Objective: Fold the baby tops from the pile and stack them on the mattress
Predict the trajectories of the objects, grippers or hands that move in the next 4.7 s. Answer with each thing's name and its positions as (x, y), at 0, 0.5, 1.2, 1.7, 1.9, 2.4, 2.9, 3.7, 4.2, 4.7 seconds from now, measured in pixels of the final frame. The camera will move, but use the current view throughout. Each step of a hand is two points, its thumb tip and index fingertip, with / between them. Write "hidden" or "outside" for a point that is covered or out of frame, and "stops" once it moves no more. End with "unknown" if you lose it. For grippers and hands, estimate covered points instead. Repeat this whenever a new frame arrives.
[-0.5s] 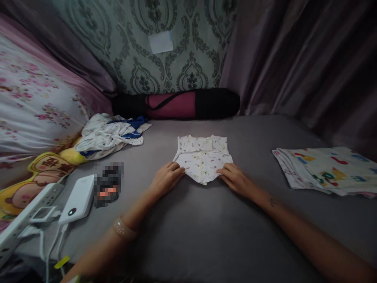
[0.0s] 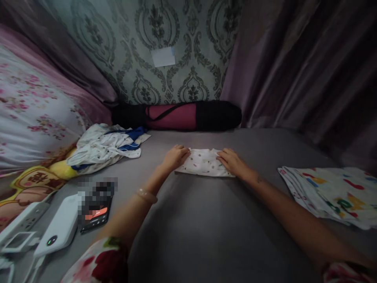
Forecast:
left hand: (190, 154)/(188, 156) (182, 156)/(176, 155) (180, 158)/(179, 154) (199, 161)/(197, 152) (199, 161)/(197, 152) (197, 161)/(192, 152) (199, 163)/(191, 153) (187, 155)/(182, 149) (182, 156)/(178, 150) unknown
right hand: (218, 158)/(217, 160) (230, 153)/(230, 153) (225, 155)/(223, 151) (201, 164)/(198, 154) (201, 163)/(197, 153) (203, 163)/(201, 154) (207, 161)/(206, 153) (207, 153)/(209, 145) (192, 157)/(195, 149) (182, 160)/(182, 153)

